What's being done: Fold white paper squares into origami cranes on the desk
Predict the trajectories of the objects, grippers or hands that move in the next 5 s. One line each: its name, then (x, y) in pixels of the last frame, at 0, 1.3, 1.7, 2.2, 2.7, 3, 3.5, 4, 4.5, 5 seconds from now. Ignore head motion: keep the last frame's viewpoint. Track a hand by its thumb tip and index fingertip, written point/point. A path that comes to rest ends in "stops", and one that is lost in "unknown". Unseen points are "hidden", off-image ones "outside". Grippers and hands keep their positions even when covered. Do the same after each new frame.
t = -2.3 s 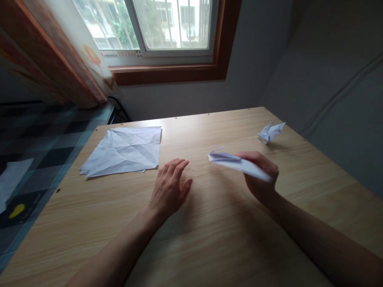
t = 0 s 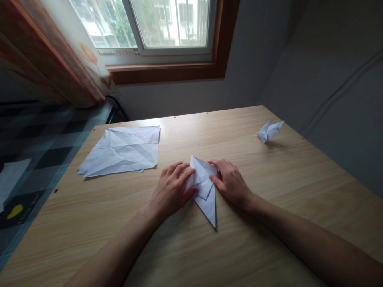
partly folded white origami paper: (203, 186) (202, 187) (196, 178) (200, 168) (202, 174) (203, 180) (205, 184) stops
left hand: (196, 187)/(196, 172) (196, 187)/(196, 187) (180, 174)/(182, 177) (184, 174)/(180, 161) (201, 191)/(198, 166) (200, 195)/(197, 166) (204, 202)/(194, 188) (204, 202)/(193, 190) (204, 203)/(192, 193) (197, 201)/(193, 192)
right hand: (212, 175)/(207, 165) (208, 189)/(201, 174) (209, 182)/(207, 177) (216, 175)/(211, 175) (203, 192)/(205, 163) (203, 192)/(202, 160) (227, 184)/(214, 179) (225, 186)/(216, 179) (225, 186)/(216, 178) (222, 179)/(217, 178)

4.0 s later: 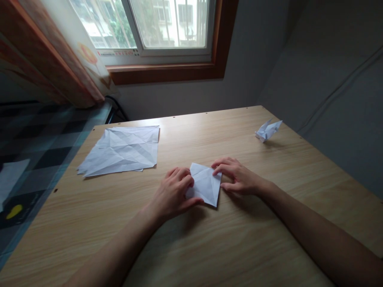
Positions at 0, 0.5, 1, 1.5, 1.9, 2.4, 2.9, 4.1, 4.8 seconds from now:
partly folded white origami paper: (204, 184) (204, 184) (204, 184) (201, 184) (202, 181) (201, 176) (196, 175) (200, 174) (200, 173)
left hand: (203, 200)/(192, 189) (203, 201)/(191, 192) (196, 200)/(192, 191) (201, 200)/(190, 188) (192, 186)/(186, 192) (194, 189)/(188, 197) (184, 183)/(182, 189) (189, 184)/(192, 185) (194, 183)/(194, 183)
right hand: (224, 185)/(215, 178) (224, 185)/(215, 177) (220, 178)/(216, 177) (217, 173)/(216, 180) (219, 172)/(219, 176) (200, 190)/(194, 190) (198, 202)/(200, 187) (210, 194)/(204, 194) (204, 188)/(207, 187)

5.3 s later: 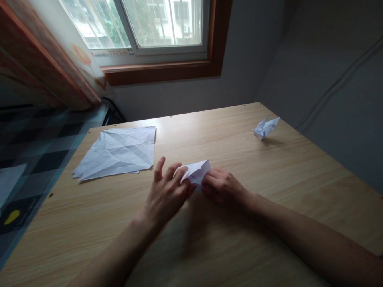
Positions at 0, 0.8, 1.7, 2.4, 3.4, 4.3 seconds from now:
partly folded white origami paper: (195, 173) (195, 170) (199, 168) (204, 169) (200, 167) (200, 168)
left hand: (193, 183)/(189, 183) (189, 177)/(180, 161) (201, 193)/(202, 183) (194, 190)/(200, 193) (193, 196)/(205, 185) (195, 194)/(204, 186)
right hand: (203, 186)/(206, 188) (204, 187)/(199, 190) (206, 190)/(199, 186) (213, 178)/(214, 182) (208, 172)/(202, 169) (213, 160)/(210, 151)

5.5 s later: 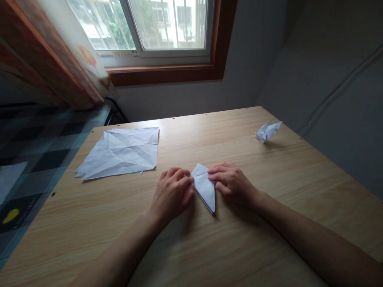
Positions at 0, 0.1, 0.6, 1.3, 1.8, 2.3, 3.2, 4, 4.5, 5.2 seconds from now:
left hand: (192, 186)/(194, 183) (197, 188)/(195, 184) (199, 191)/(194, 180) (202, 192)/(195, 166) (200, 192)/(199, 169) (197, 189)/(199, 177) (194, 183)/(191, 168) (187, 182)/(194, 183) (193, 185)/(190, 179) (193, 185)/(191, 178)
right hand: (213, 182)/(207, 182) (209, 190)/(206, 182) (205, 207)/(204, 174) (209, 189)/(204, 166) (210, 183)/(209, 161) (216, 176)/(209, 172) (208, 180)/(206, 173) (217, 184)/(210, 186) (209, 183)/(208, 172) (215, 178)/(213, 175)

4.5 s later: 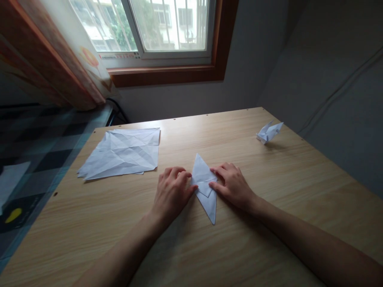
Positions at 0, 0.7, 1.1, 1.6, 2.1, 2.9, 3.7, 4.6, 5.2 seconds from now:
left hand: (194, 185)/(191, 180) (194, 185)/(192, 178) (191, 189)/(193, 191) (205, 197)/(193, 186) (205, 196)/(195, 180) (202, 192)/(200, 194) (197, 193)/(204, 188) (202, 194)/(207, 192) (202, 195)/(207, 192)
right hand: (210, 183)/(210, 173) (216, 179)/(214, 176) (218, 181)/(213, 185) (212, 188)/(208, 170) (213, 184)/(210, 179) (207, 195)/(210, 195) (211, 186)/(206, 171) (211, 185)/(209, 179) (212, 188)/(208, 180)

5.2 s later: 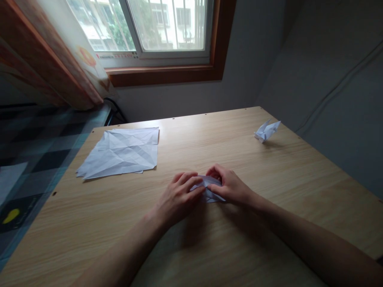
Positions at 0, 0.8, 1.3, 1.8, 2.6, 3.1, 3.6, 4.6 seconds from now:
partly folded white origami paper: (208, 187) (201, 178) (203, 185) (203, 183) (205, 182) (204, 185) (203, 184) (203, 190)
left hand: (200, 193)/(206, 190) (200, 189)/(203, 175) (204, 198)/(200, 189) (200, 193)/(196, 197) (199, 197)/(209, 190) (200, 197)/(209, 190) (196, 190)/(204, 187) (197, 188)/(200, 189)
right hand: (211, 186)/(207, 179) (211, 181)/(209, 184) (208, 195)/(209, 198) (210, 188)/(215, 192) (212, 186)/(205, 170) (211, 186)/(205, 185) (210, 190)/(208, 192) (208, 187)/(202, 184)

